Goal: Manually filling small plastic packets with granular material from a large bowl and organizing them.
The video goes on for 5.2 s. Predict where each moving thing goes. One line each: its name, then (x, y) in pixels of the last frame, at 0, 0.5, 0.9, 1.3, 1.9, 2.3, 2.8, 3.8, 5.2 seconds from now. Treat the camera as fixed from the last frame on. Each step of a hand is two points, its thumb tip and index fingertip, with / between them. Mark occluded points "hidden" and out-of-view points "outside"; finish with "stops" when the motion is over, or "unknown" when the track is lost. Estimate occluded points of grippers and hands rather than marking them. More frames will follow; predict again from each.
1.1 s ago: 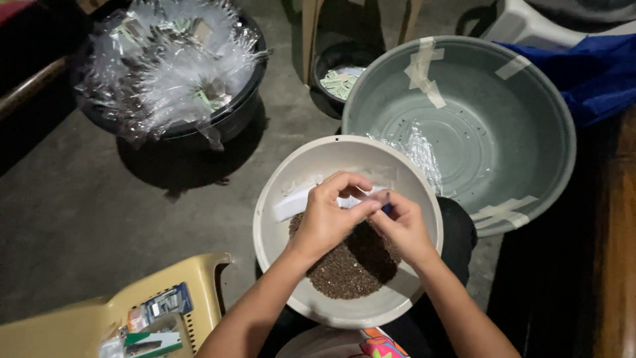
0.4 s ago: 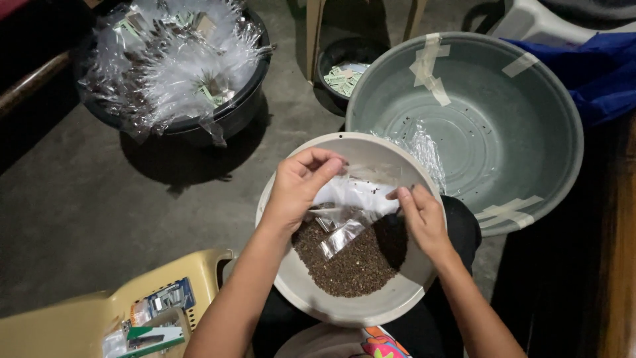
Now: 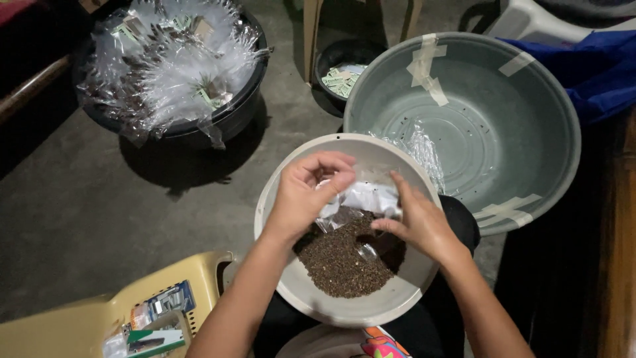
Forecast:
small blue-handled scoop: (421, 187) (471, 171) (483, 172) (457, 192) (428, 206) (375, 243) (384, 199) hidden (371, 219)
small clear plastic packet: (368, 253) (368, 253) (368, 253) (368, 253) (368, 253) (368, 253) (368, 253) (368, 253) (354, 265)
thin clear plastic packet: hidden hidden hidden (376, 188) (393, 208) (347, 219) (361, 208) (357, 192) hidden
left hand: (355, 178)/(350, 169) (370, 203)/(374, 200) (369, 216)/(367, 211) (357, 181)/(360, 181) (389, 229)/(384, 204) (342, 186)/(347, 182) (352, 203)/(363, 205) (316, 166)/(319, 164) (360, 240)/(343, 233)
right hand: (373, 224)/(392, 172) (445, 168)/(446, 176) (454, 170)/(455, 171) (426, 197)/(426, 203) (412, 199)/(412, 196) (377, 247)/(367, 242) (363, 197)/(369, 201) (409, 217)/(412, 221) (378, 198)/(371, 211)

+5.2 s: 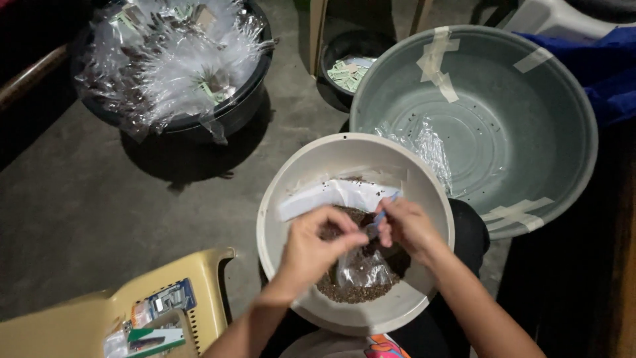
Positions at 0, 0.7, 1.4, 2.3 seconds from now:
small blue-handled scoop: (379, 219) (388, 207) (399, 191) (378, 227)
small clear plastic packet: (362, 266) (374, 258) (386, 249) hidden
left hand: (371, 243)/(353, 235) (388, 218)/(373, 179) (361, 212)/(378, 196) (365, 208)/(365, 210)
right hand: (387, 197)/(379, 210) (354, 232)/(355, 225) (389, 201)/(383, 210) (379, 223)/(372, 219)

